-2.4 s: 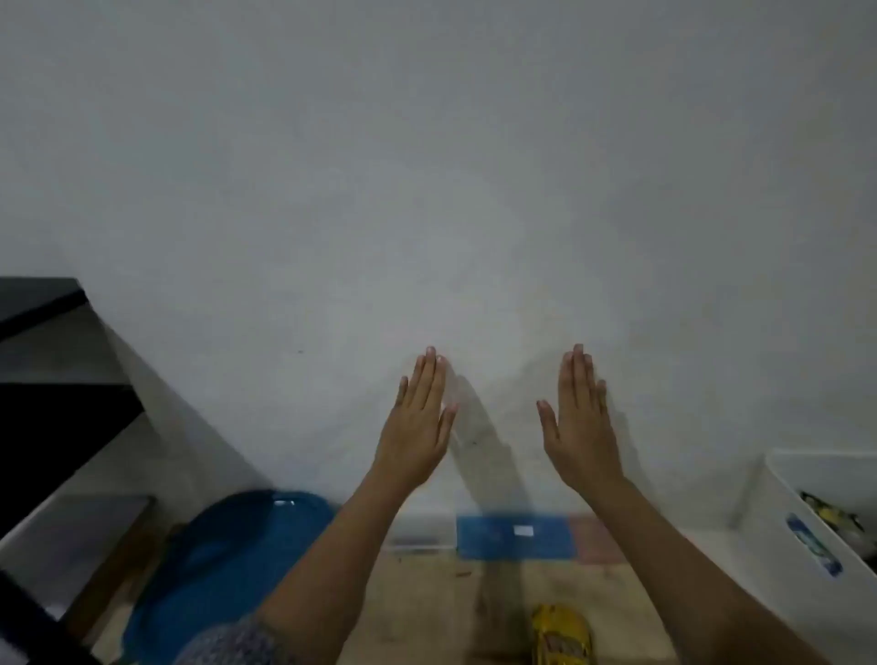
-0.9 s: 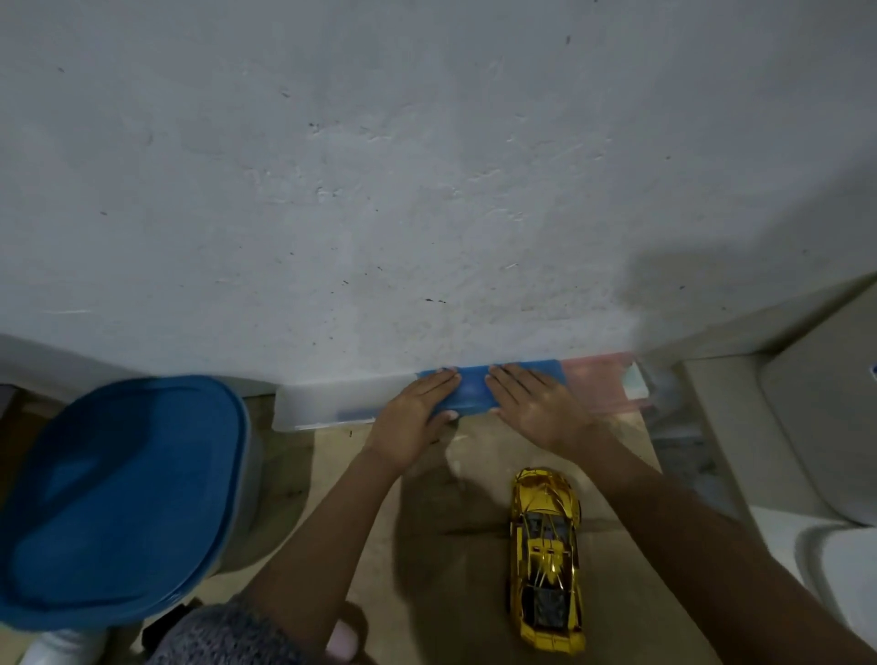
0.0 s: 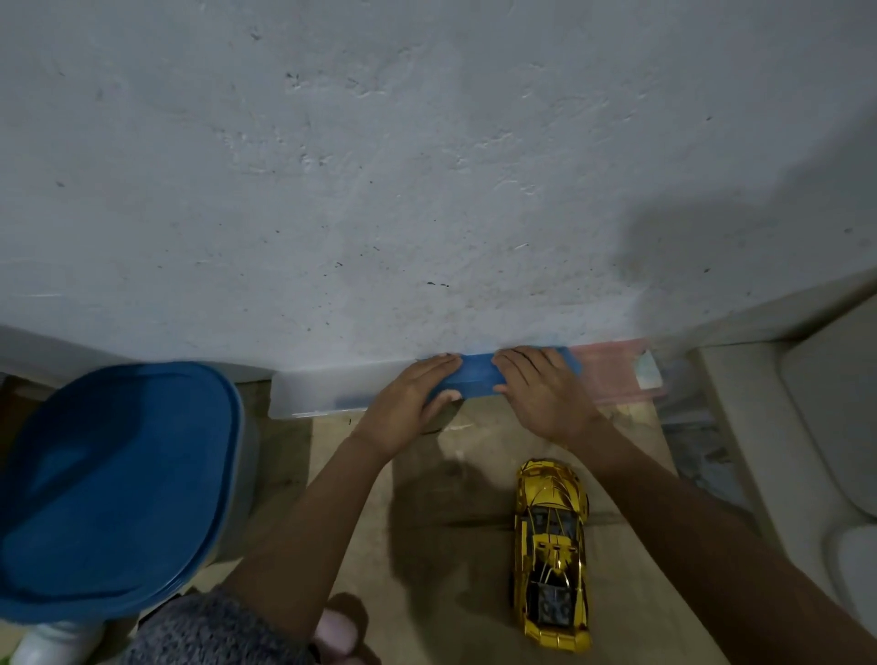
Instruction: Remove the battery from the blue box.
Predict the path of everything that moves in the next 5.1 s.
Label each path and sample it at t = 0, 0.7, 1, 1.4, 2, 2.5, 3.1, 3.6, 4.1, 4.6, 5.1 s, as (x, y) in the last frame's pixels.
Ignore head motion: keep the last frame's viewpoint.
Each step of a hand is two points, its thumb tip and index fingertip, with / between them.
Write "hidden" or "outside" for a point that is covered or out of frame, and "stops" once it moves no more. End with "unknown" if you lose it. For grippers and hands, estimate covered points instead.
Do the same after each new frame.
blue plastic pencil box: (496, 373) (496, 374) (498, 375) (500, 390) (502, 385) (499, 387) (501, 385) (503, 390) (502, 389) (498, 384) (500, 378)
bunch of blue and white batteries: hidden hidden hidden (478, 387) (478, 387) (478, 387) (455, 399) (456, 407) (461, 404) (472, 438) (483, 423)
left hand: (454, 390)/(456, 354) (464, 395)/(459, 355) (465, 397)/(459, 353) (460, 375)/(469, 348) (451, 359)/(462, 350) (450, 355)/(464, 346) (450, 359)/(465, 347) (451, 360)/(466, 350) (449, 362)/(465, 351) (449, 361)/(463, 349) (449, 388)/(458, 363)
right hand: (493, 375)/(500, 353) (490, 372)/(499, 359) (493, 374)/(500, 361) (494, 374)/(501, 366) (518, 391)/(522, 379) (504, 392)/(506, 389) (452, 412)/(463, 401) (446, 415)/(455, 398) (449, 409)/(451, 389) (477, 451)/(474, 435) (491, 417)/(486, 402)

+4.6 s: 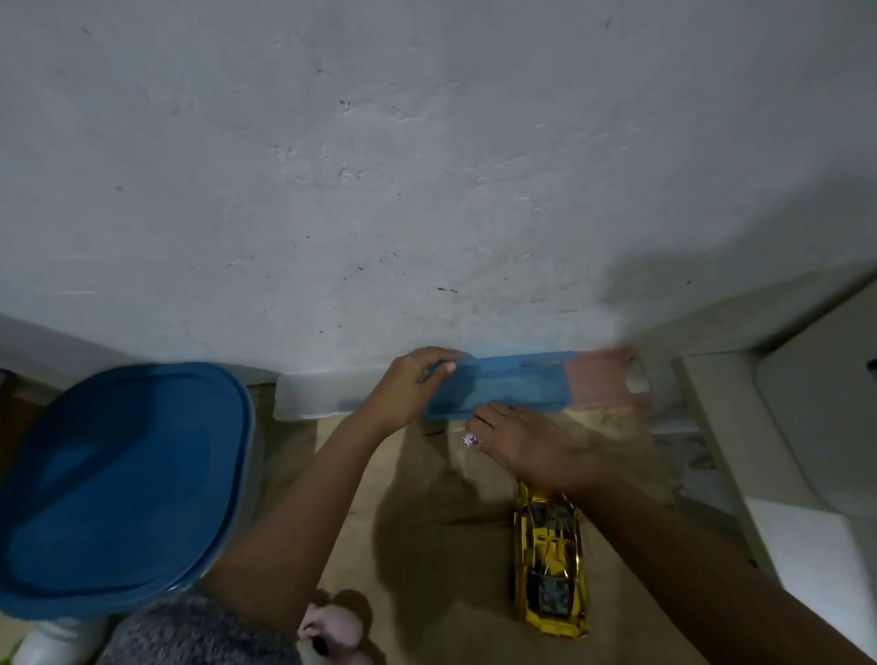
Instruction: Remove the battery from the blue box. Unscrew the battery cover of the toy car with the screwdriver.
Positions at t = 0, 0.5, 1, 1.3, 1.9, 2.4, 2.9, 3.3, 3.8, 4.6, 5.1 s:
black-handled screwdriver: hidden hidden hidden hidden hidden hidden hidden (339, 391) (339, 391) (345, 415) (459, 410)
left hand: (453, 363)/(465, 353) (452, 389)/(459, 367) (453, 403)/(463, 379) (450, 399)/(460, 375) (327, 440)/(279, 403) (311, 413)/(260, 397) (308, 411)/(267, 399) (313, 419)/(270, 402) (308, 411)/(271, 399) (310, 422)/(274, 407) (319, 427)/(276, 405)
right hand: (477, 451)/(474, 436) (492, 416)/(487, 403) (506, 412)/(504, 397) (504, 392)/(497, 381) (382, 419)/(363, 389) (356, 408)/(352, 383) (362, 416)/(352, 382) (348, 369)/(345, 359) (361, 360)/(368, 366) (366, 400)/(357, 389) (468, 418)/(481, 414)

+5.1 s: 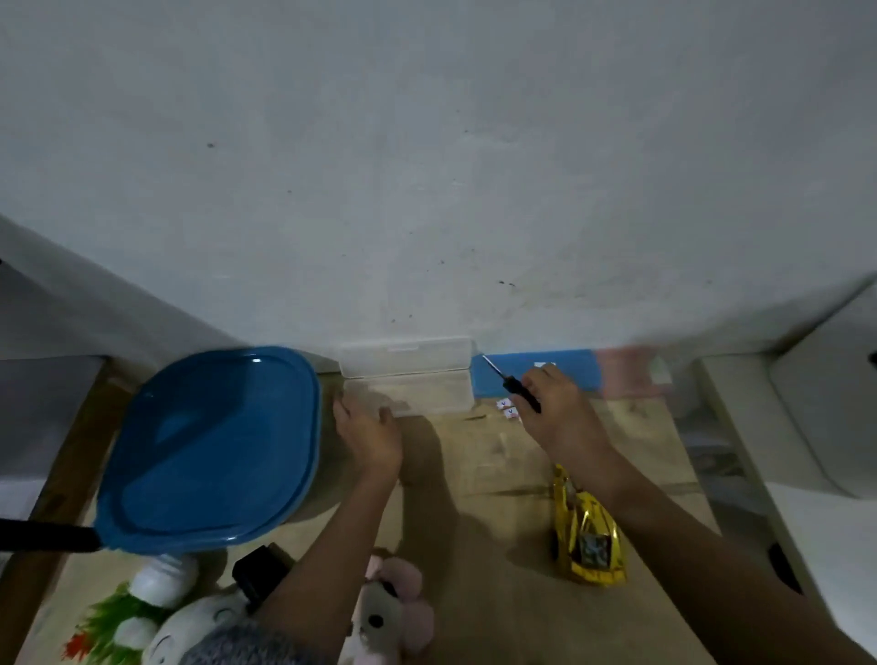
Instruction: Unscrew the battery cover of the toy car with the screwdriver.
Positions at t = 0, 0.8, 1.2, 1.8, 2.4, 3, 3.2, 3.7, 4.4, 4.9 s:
clear plastic pencil box: (407, 385) (427, 412) stops
black-handled screwdriver: (513, 385) (663, 502) (664, 504) (664, 504) (664, 504) (664, 504) (664, 504) (664, 504) (642, 328) (596, 334)
gold toy car: (586, 525) (595, 503) (583, 495) (546, 459) (578, 451) (572, 445) (575, 436) (575, 418) (521, 347) (491, 337)
black battery cover: hidden hidden hidden hidden (576, 449) (573, 443) (576, 433) (579, 420) (525, 351) (494, 341)
left hand: (384, 404)/(346, 386) (652, 519)/(593, 443) (616, 506)/(579, 429) (591, 488)/(569, 401) (576, 473)/(549, 372) (567, 468)/(567, 402) (565, 469)/(569, 403) (567, 453)/(575, 392) (518, 385)/(516, 318) (489, 377)/(485, 302)
right hand: (518, 396)/(528, 393) (653, 492)/(662, 498) (671, 491)/(674, 501) (562, 419)/(558, 367) (578, 367)/(572, 356) (578, 367)/(575, 358) (578, 357)/(575, 343) (655, 446)/(673, 466) (621, 333)/(627, 316) (571, 332)/(576, 312)

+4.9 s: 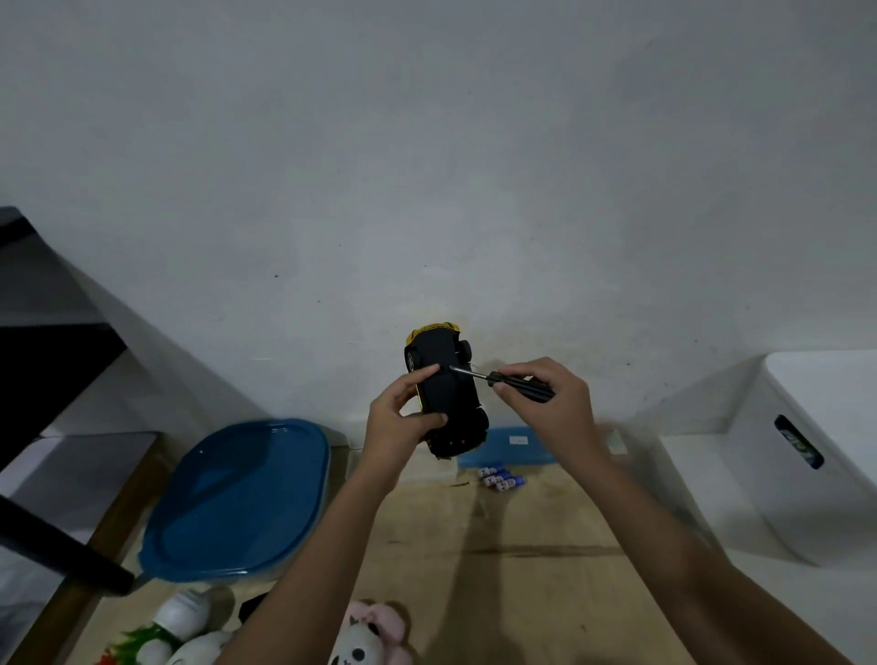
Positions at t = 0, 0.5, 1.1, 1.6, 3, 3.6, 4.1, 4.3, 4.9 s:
black-handled screwdriver: (504, 380) (502, 375) (475, 373) (478, 375) (470, 354) (459, 357) (457, 344) (450, 347) (458, 347)
gold toy car: (445, 389) (441, 388) (433, 397) (428, 393) (429, 387) stops
black battery cover: (448, 394) (444, 392) (438, 401) (432, 396) (433, 390) stops
left hand: (447, 421)/(440, 366) (443, 420)/(437, 364) (434, 429)/(434, 375) (432, 422)/(429, 368) (433, 419)/(422, 364) (436, 421)/(422, 367) (434, 411)/(416, 357) stops
right hand: (497, 384)/(496, 369) (496, 377)/(496, 366) (475, 373)/(475, 358) (478, 362)/(487, 375) (468, 338)/(474, 341) (458, 334)/(459, 333) (447, 328)/(458, 303) (454, 338)/(447, 323) (462, 330)/(453, 336)

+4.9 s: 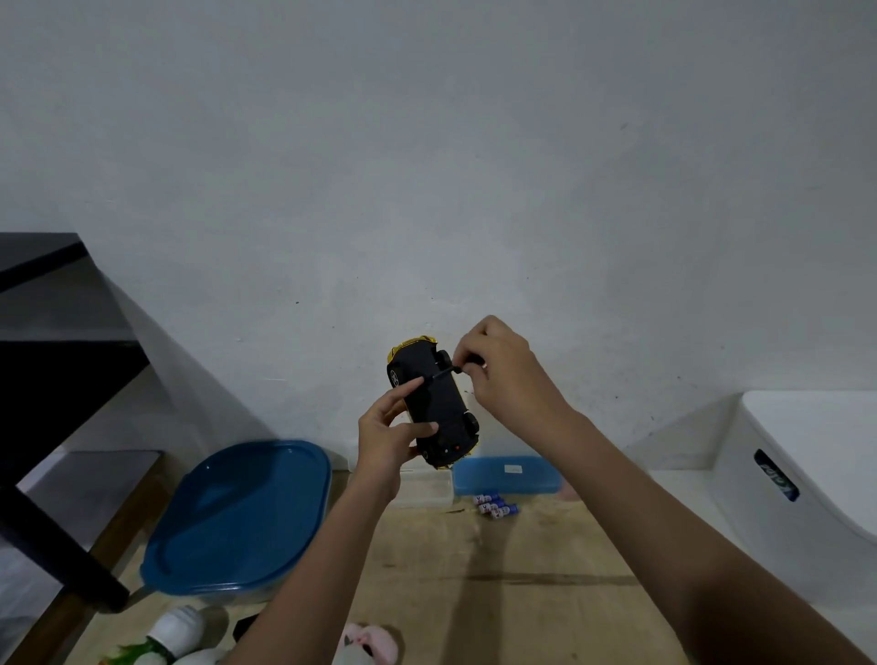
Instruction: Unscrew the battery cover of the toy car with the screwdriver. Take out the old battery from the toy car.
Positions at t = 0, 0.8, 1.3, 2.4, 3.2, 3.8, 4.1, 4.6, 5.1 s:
black-handled screwdriver: (463, 366) (456, 367) (486, 359) (569, 555) stops
gold toy car: (432, 402) (426, 397) (416, 407) (471, 456) (461, 446) (411, 444) (422, 447) (453, 447) (461, 443)
black battery cover: (437, 404) (430, 398) (419, 408) (477, 450) (467, 438) (512, 537) (505, 568) stops
single blue and white battery: hidden hidden hidden hidden hidden (409, 437) (419, 440) (450, 439) (460, 434)
left hand: (439, 430)/(426, 380) (434, 431)/(419, 377) (422, 441)/(408, 387) (469, 490)/(467, 441) (461, 476)/(454, 424) (418, 473)/(402, 422) (427, 479)/(414, 427) (457, 477)/(446, 423) (467, 474)/(458, 418)
right hand: (467, 353)/(458, 358) (459, 345)/(468, 351) (492, 361)/(481, 349) (525, 466)/(524, 465) (481, 427)/(478, 430) (522, 526)/(522, 533) (511, 558)/(517, 561) (497, 440)/(494, 445) (481, 425)/(473, 427)

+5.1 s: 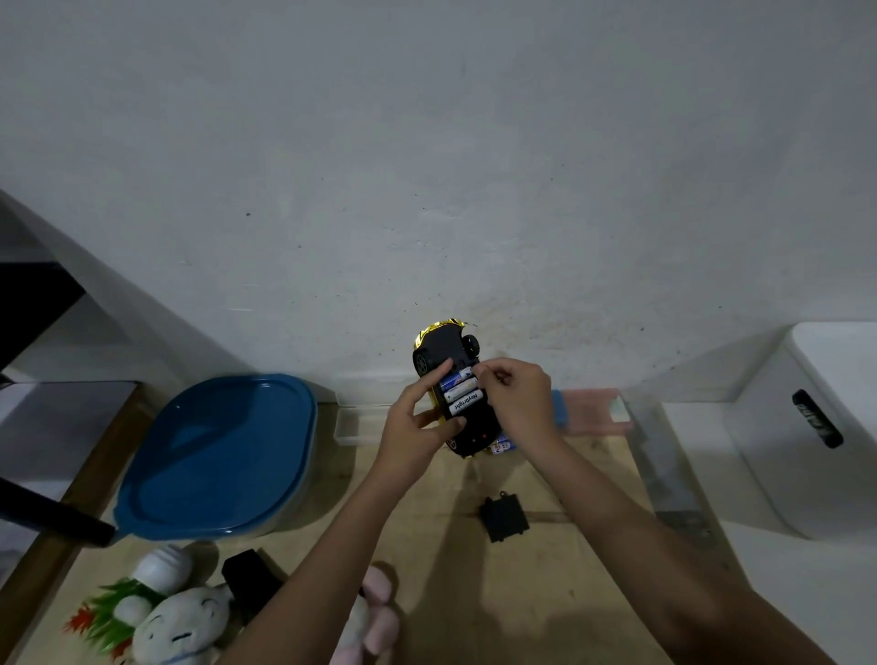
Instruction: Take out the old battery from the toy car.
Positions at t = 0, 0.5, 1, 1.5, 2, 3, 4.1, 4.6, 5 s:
gold toy car: (458, 388) (459, 378) (463, 374) (458, 368) (440, 361) (460, 363) stops
single blue and white battery: (456, 378) (459, 367) (463, 364) (461, 358) (492, 324) hidden hidden hidden hidden
left hand: (463, 423)/(454, 360) (467, 414)/(458, 349) (470, 409)/(461, 346) (464, 403)/(455, 339) (448, 398)/(431, 333) (469, 413)/(456, 333) (479, 423)/(465, 337) stops
right hand: (482, 366)/(472, 367) (485, 363)/(476, 365) (488, 350)/(479, 355) (490, 345)/(480, 351) (510, 315)/(518, 311) (450, 371)/(473, 358) (480, 367)/(495, 365) (458, 373)/(485, 361) (460, 376)/(485, 366)

